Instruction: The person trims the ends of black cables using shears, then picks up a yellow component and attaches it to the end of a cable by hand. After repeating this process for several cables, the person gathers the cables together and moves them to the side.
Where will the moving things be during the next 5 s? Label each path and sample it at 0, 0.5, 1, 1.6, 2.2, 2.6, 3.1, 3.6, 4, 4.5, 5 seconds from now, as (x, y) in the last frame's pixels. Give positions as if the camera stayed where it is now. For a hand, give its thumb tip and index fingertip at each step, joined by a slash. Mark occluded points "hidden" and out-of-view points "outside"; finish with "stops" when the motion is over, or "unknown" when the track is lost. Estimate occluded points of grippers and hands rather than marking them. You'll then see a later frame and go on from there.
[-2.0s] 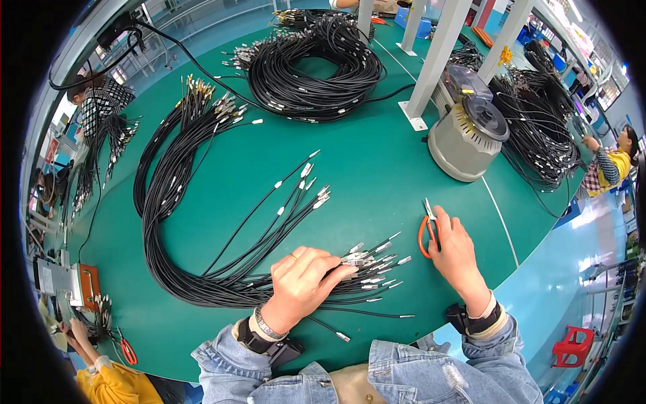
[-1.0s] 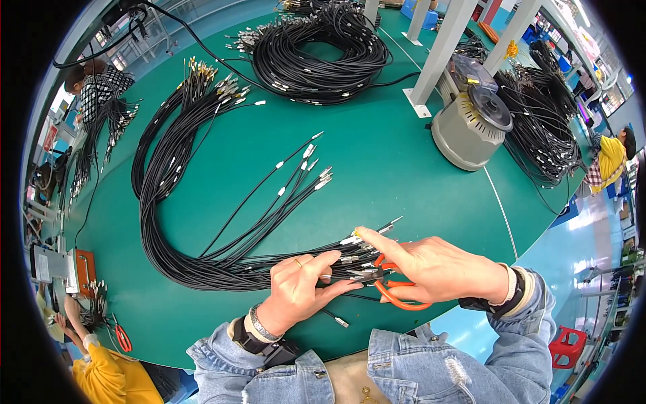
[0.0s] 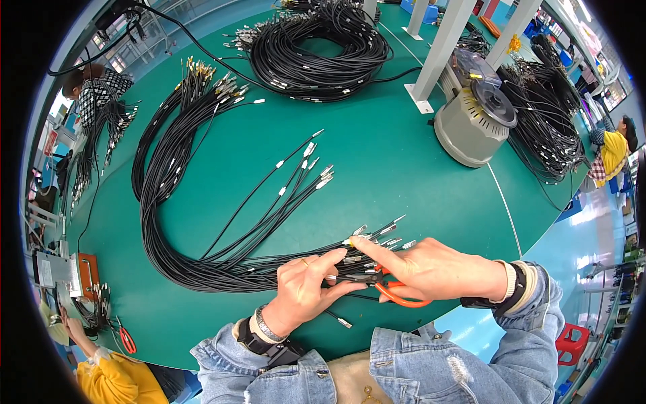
orange-handled shears: (392, 286) (396, 281) (395, 280) (395, 280) (396, 279) (426, 197) (432, 196) stops
black cable with metal connector: (339, 279) (345, 274) (347, 275) (346, 274) (346, 273) (355, 251) (342, 239) (343, 240) (344, 240) (346, 240) (352, 236)
small yellow tape piece: (351, 240) (356, 234) (354, 236) (357, 236) (357, 239) (372, 232) (389, 223) (352, 243) stops
left hand: (358, 286)/(339, 254) (356, 282)/(341, 276) (357, 283)/(340, 277) (357, 282)/(340, 276) (356, 280)/(339, 277) (352, 258)/(351, 247) (338, 245)/(338, 238) (341, 245)/(339, 237) (341, 247)/(339, 239) (342, 248)/(340, 241) (339, 247)/(344, 236)
right hand: (386, 292)/(361, 236) (392, 287)/(365, 231) (389, 292)/(362, 233) (387, 294)/(367, 235) (387, 289)/(368, 238) (429, 200)/(429, 158) (395, 233)/(389, 227) (352, 250)/(352, 249) stops

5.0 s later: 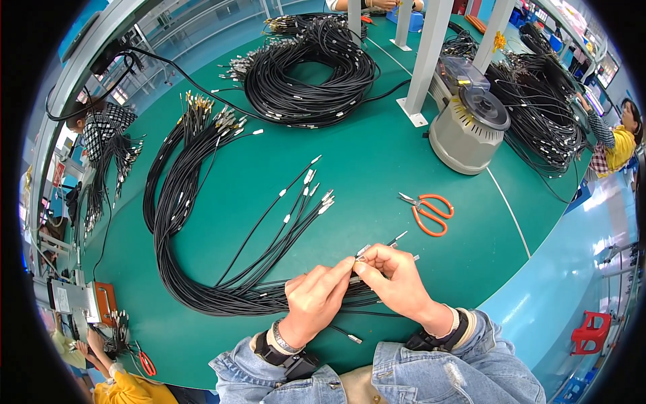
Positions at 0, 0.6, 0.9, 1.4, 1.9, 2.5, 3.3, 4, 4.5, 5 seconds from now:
black cable with metal connector: (354, 258) (348, 258) (347, 261) (347, 263) (347, 263) (347, 266) stops
left hand: (344, 268)/(346, 258) (340, 267)/(342, 256) (341, 266)/(339, 256) (340, 269)/(342, 267) (341, 267)/(343, 268) (338, 268)/(347, 280) (338, 271)/(345, 292) (356, 270)/(354, 264) (350, 276)/(341, 264) (352, 276)/(346, 271)
right hand: (356, 268)/(355, 268) (354, 275)/(350, 263) (355, 270)/(353, 269) (355, 272)/(353, 269) (356, 272)/(355, 270) (354, 268)/(352, 267) (350, 273)/(343, 269) (364, 261)/(356, 258) stops

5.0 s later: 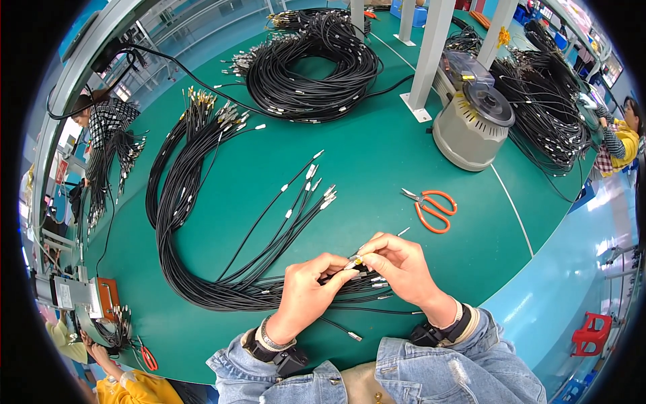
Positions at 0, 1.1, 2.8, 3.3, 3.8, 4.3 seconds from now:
black cable with metal connector: (347, 267) (351, 266) (358, 260) (366, 262) hidden hidden
black cable with metal connector: hidden hidden hidden hidden (314, 218) (323, 233)
left hand: (353, 272)/(348, 267) (355, 272)/(348, 267) (358, 271)/(354, 263) (330, 248)/(327, 240) (301, 238)/(296, 236) (304, 255)/(296, 256)
right hand: (367, 258)/(359, 256) (366, 260)/(360, 255) (366, 261)/(364, 267) (376, 258)/(377, 260) (380, 252)/(381, 253) (369, 228)/(368, 225)

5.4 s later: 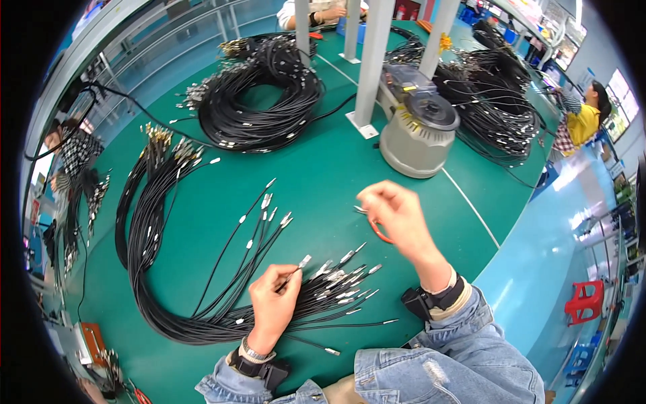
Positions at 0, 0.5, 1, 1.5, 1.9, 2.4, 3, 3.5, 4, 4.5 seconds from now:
small yellow tape piece: hidden (423, 132) (418, 123) (325, 255) (312, 270) (311, 266) (313, 266) (307, 267) (305, 265) (301, 267)
right hand: (359, 206)/(354, 206) (426, 136)/(420, 140) (422, 122)/(422, 126) (331, 255)/(334, 257) (316, 273)/(318, 276) (316, 270)/(319, 274) (315, 268)/(320, 273) (313, 273)/(312, 265) (313, 272)/(315, 274) (312, 272)/(314, 273)

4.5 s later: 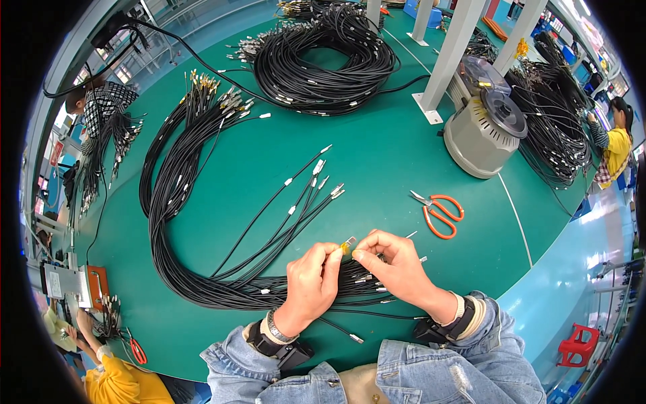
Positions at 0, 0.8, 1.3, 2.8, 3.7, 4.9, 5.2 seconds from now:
left hand: (338, 251)/(334, 253) (339, 253)/(337, 258) (339, 255)/(344, 270) (337, 259)/(333, 255) (349, 264)/(344, 256) stops

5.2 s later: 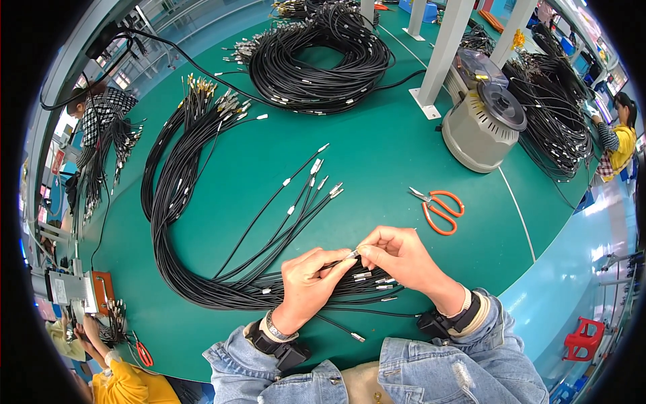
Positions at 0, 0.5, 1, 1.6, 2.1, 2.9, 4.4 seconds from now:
black cable with metal connector: hidden (315, 210) (312, 208) (348, 247) (356, 245) (351, 248) (349, 252)
left hand: (349, 262)/(345, 252) (305, 236)/(299, 228) (294, 229)/(285, 229) (349, 260)/(343, 241) (354, 253)/(352, 246) (350, 255)/(347, 253) (350, 256)/(347, 252)
right hand: (361, 251)/(359, 254) (374, 246)/(375, 246) (373, 240)/(374, 242) (373, 232)/(368, 230) (377, 235)/(373, 236) (480, 150)/(473, 147) (428, 210)/(425, 210)

